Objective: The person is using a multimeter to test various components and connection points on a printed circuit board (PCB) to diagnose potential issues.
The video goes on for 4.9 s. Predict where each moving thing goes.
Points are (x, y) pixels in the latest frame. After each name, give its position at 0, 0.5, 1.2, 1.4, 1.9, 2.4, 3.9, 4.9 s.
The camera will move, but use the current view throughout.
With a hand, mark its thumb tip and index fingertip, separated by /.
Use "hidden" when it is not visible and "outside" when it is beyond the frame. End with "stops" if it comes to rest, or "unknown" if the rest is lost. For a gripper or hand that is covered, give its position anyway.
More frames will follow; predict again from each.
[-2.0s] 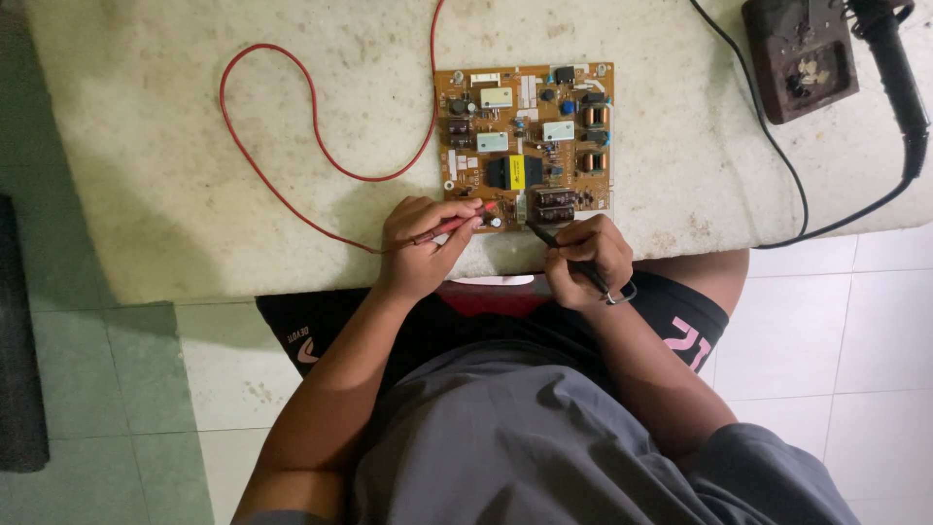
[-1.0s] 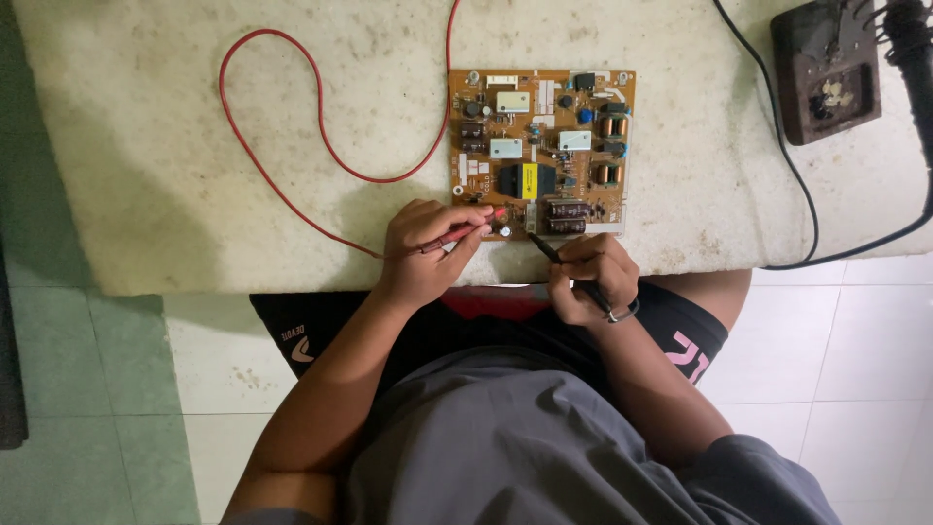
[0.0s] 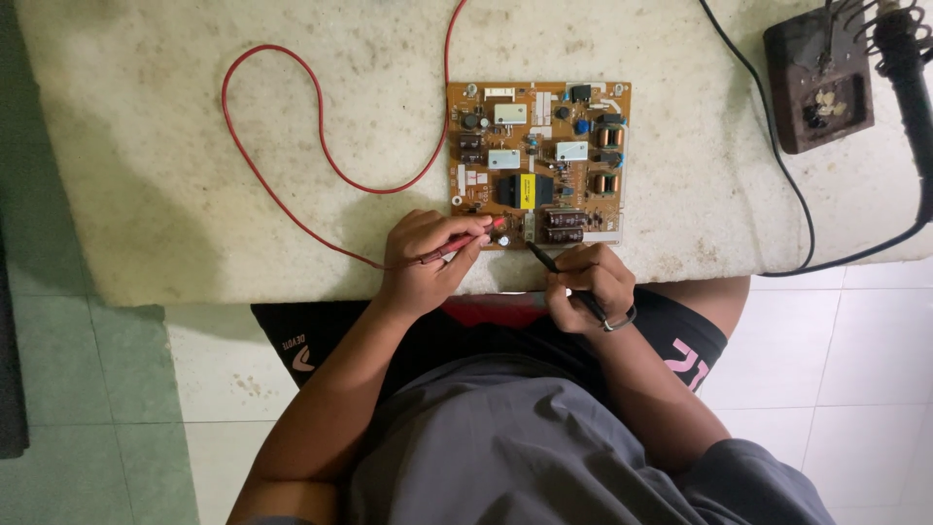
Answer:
red multimeter probe: (459, 242) (459, 243) (460, 242) (460, 242) (460, 243) (462, 243) (442, 242) (556, 218)
black multimeter probe: (566, 277) (564, 278) (566, 279) (564, 280) (566, 279) (566, 279) (679, 240) (668, 256)
left hand: (487, 233)/(483, 232) (488, 234)/(483, 231) (489, 234)/(484, 233) (487, 234)/(484, 233) (488, 234)/(483, 233) (489, 234)/(483, 232) (469, 224)/(465, 229) (586, 214)/(578, 214)
right hand: (556, 268)/(563, 286) (556, 270)/(562, 284) (556, 269)/(561, 286) (554, 271)/(560, 286) (555, 272)/(561, 285) (555, 271)/(562, 286) (660, 231)/(677, 240) (655, 249)/(668, 261)

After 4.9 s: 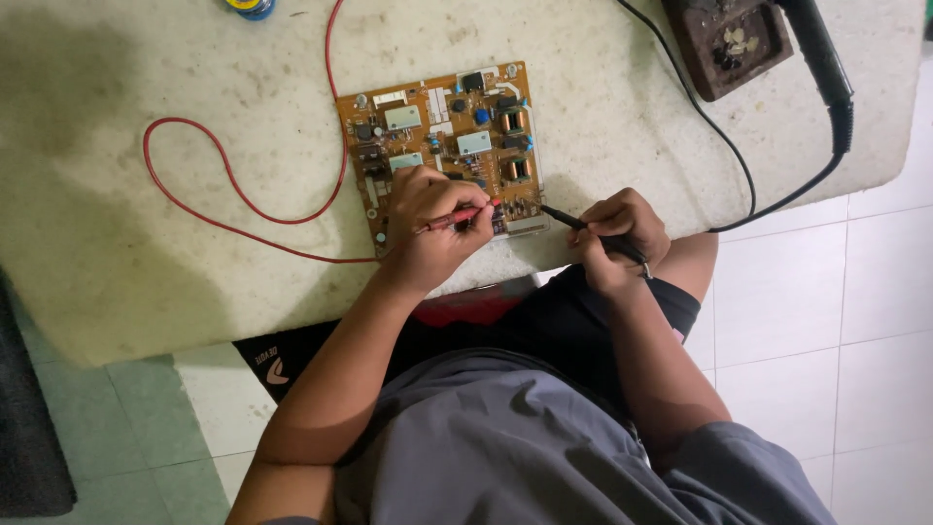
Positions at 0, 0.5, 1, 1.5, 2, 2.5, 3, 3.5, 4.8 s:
red multimeter probe: (459, 216) (460, 210) (461, 190) stops

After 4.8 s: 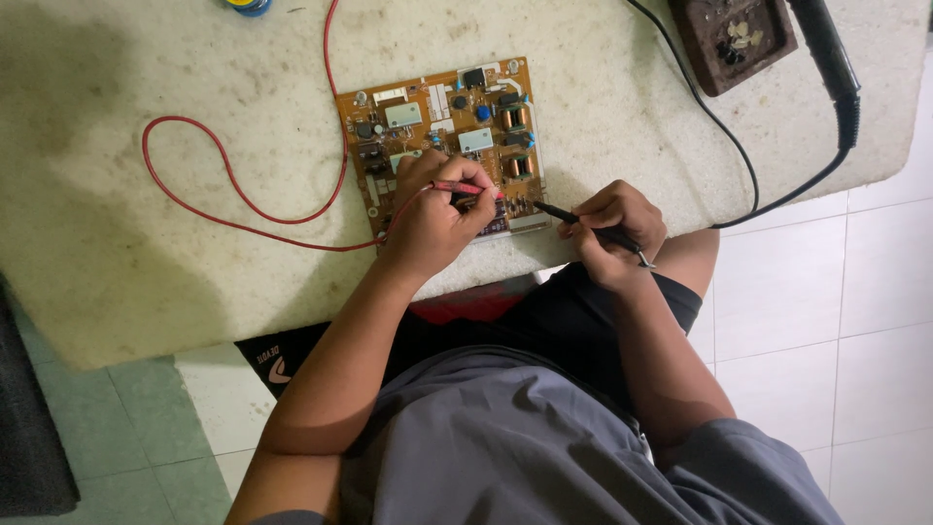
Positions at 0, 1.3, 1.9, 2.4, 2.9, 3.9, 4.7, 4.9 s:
red multimeter probe: (461, 187) (285, 201) (330, 202) (407, 188) (421, 188) stops
black multimeter probe: (589, 226) (626, 159) (611, 159) (548, 190) (535, 194) stops
left hand: (493, 193)/(485, 191) (302, 176)/(291, 176) (355, 175)/(344, 180) (437, 179)/(428, 174) (446, 177)/(445, 173) (454, 175)/(451, 171) stops
right hand: (565, 223)/(578, 229) (633, 157)/(640, 162) (609, 156)/(623, 162) (540, 182)/(552, 196) (526, 186)/(534, 197) stops

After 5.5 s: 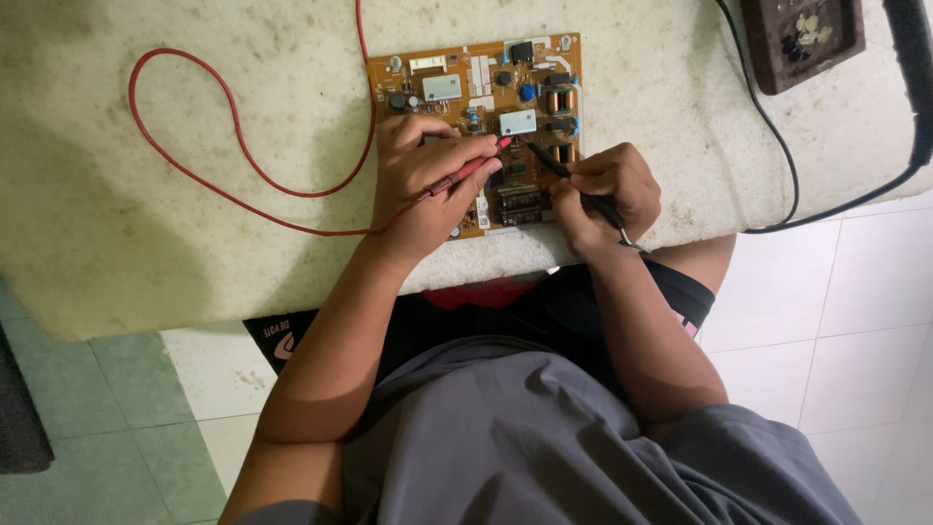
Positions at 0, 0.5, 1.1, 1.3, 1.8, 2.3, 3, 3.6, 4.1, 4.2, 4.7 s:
red multimeter probe: (466, 169) (467, 170) (468, 170) (468, 170) (469, 170) (468, 169) (468, 169) (467, 169) (467, 169) (468, 169) (314, 172)
black multimeter probe: (577, 184) (574, 183) (574, 183) (574, 183) (575, 184) (574, 185) (575, 184) (574, 184) (574, 183) (573, 184) (671, 150)
left hand: (499, 160)/(495, 153) (497, 159)/(495, 154) (498, 159)/(496, 152) (498, 160)/(496, 153) (497, 159)/(498, 152) (496, 159)/(499, 151) (497, 158)/(498, 153) (496, 159)/(497, 154) (498, 159)/(499, 154) (497, 159)/(498, 154) (348, 139)/(336, 143)
right hand: (568, 175)/(572, 188) (567, 174)/(573, 187) (566, 175)/(572, 188) (565, 176)/(571, 189) (566, 175)/(572, 189) (566, 175)/(572, 189) (566, 176)/(571, 189) (565, 176)/(571, 189) (565, 173)/(572, 189) (566, 174)/(572, 192) (690, 161)/(705, 157)

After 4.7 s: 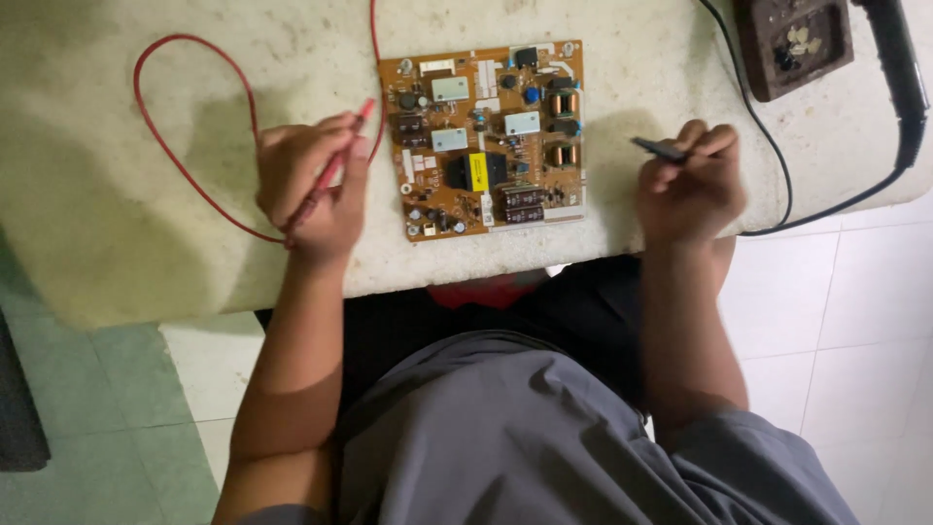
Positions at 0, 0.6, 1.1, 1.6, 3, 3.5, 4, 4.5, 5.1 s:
red multimeter probe: (331, 166) (319, 132) (328, 146) (373, 272) (384, 279) stops
black multimeter probe: (671, 153) (712, 146) (667, 114) (545, 273) (514, 268) stops
left hand: (364, 136)/(353, 139) (349, 110)/(344, 106) (357, 127)/(349, 117) (397, 254)/(385, 243) (401, 259)/(396, 257) (402, 259)/(397, 256) (399, 260)/(396, 257) stops
right hand: (689, 164)/(703, 160) (733, 152)/(734, 144) (680, 133)/(694, 125) (509, 244)/(519, 252) (506, 258)/(507, 274) stops

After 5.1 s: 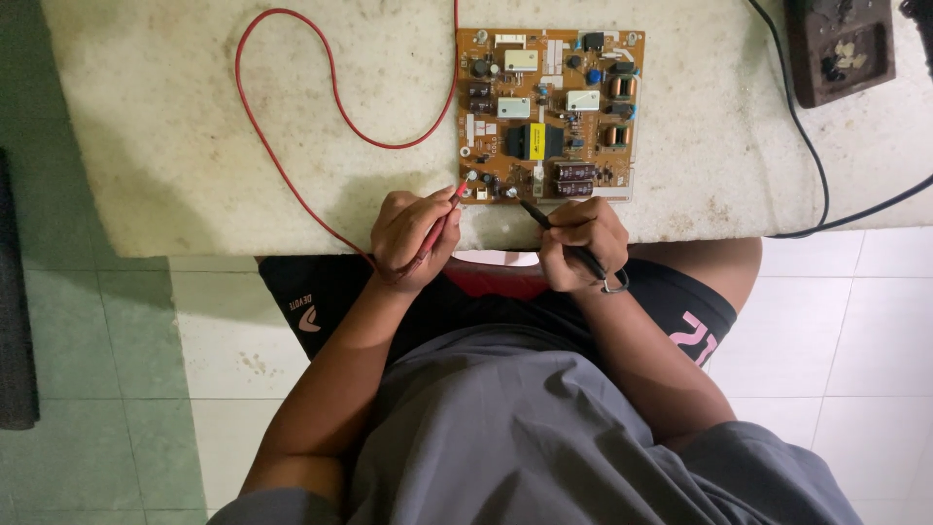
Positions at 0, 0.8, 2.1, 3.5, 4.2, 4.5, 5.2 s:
black multimeter probe: (563, 238) (561, 236) (567, 232) (566, 233) (589, 129) (557, 103) (549, 103)
right hand: (553, 225)/(555, 240) (552, 225)/(554, 240) (556, 222)/(559, 236) (555, 222)/(559, 238) (580, 116)/(587, 132) (535, 98)/(555, 115) (526, 100)/(547, 109)

